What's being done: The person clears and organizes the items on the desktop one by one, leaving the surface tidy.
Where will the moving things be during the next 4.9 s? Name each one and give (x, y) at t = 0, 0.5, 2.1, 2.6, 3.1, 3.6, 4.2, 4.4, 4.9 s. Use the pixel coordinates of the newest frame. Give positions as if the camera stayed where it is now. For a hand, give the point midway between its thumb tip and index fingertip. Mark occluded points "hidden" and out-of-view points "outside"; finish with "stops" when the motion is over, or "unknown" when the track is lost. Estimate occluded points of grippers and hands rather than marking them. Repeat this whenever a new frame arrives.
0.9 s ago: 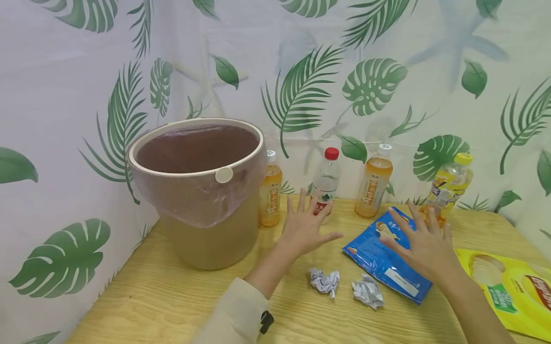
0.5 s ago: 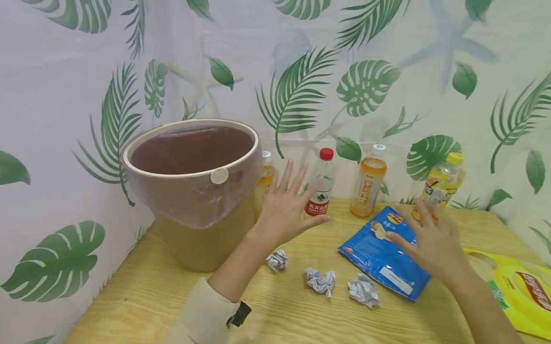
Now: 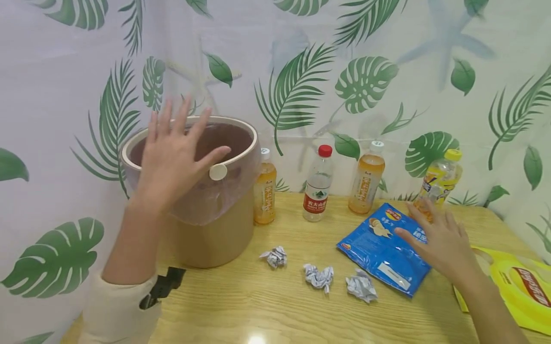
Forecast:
blue chip bag: (384, 248) (384, 248) (385, 247) (385, 249) (380, 244) (380, 248) (380, 249) (382, 248) (390, 238)
left hand: (233, 133) (186, 142) (175, 139) unknown
right hand: (400, 211) (427, 216) (421, 246) (423, 246) (418, 245) (417, 247) (419, 248) (419, 246) (426, 233)

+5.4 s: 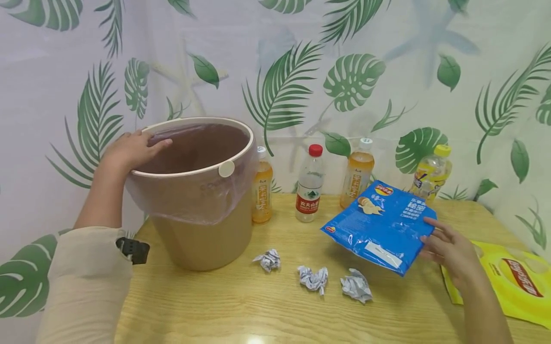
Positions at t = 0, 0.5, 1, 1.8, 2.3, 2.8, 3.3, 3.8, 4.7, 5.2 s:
blue chip bag: (381, 226) (382, 213) (375, 195) (356, 162) (343, 142) (324, 131) (307, 125) (290, 120) (267, 115) (262, 114)
right hand: (418, 220) (423, 208) (421, 190) (404, 158) (391, 140) (374, 128) (356, 122) (337, 117) (309, 111) (301, 112)

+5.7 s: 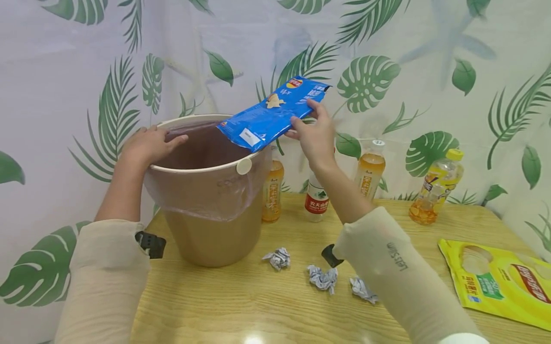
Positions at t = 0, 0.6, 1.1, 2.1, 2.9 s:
blue chip bag: (273, 114) (264, 117) (254, 118) (223, 158) (223, 158)
right hand: (307, 113) (291, 120) (278, 125) (275, 133) (327, 156)

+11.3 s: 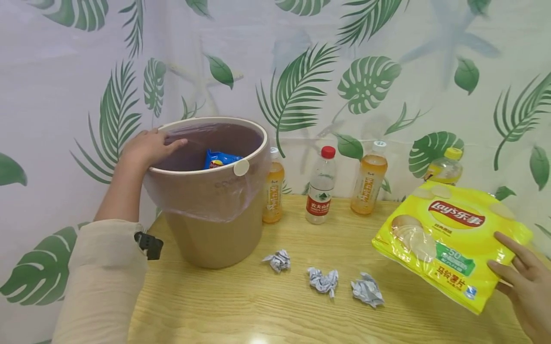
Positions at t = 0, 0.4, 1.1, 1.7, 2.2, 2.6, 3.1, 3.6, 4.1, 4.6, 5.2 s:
yellow Lay's chip bag: (450, 241) (433, 224) (408, 197) (385, 171) (373, 149) (355, 131) (318, 119) (289, 114) (268, 117) (260, 117) (251, 129)
right hand: (484, 239) (467, 222) (440, 195) (418, 171) (406, 149) (390, 135) (357, 121) (326, 115) (301, 115) (286, 116) (268, 132)

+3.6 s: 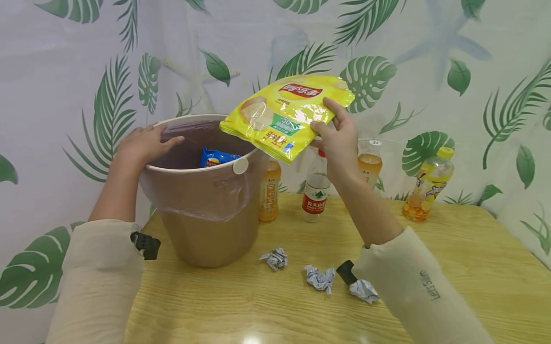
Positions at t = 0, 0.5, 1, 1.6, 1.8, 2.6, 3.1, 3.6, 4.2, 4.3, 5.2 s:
yellow Lay's chip bag: (288, 113) (266, 116) (258, 115) (249, 127) (238, 133) (212, 154) stops
right hand: (324, 114) (300, 114) (284, 115) (266, 131) (262, 134) (291, 148) (347, 185) (360, 224) (360, 254) (359, 258) (359, 272)

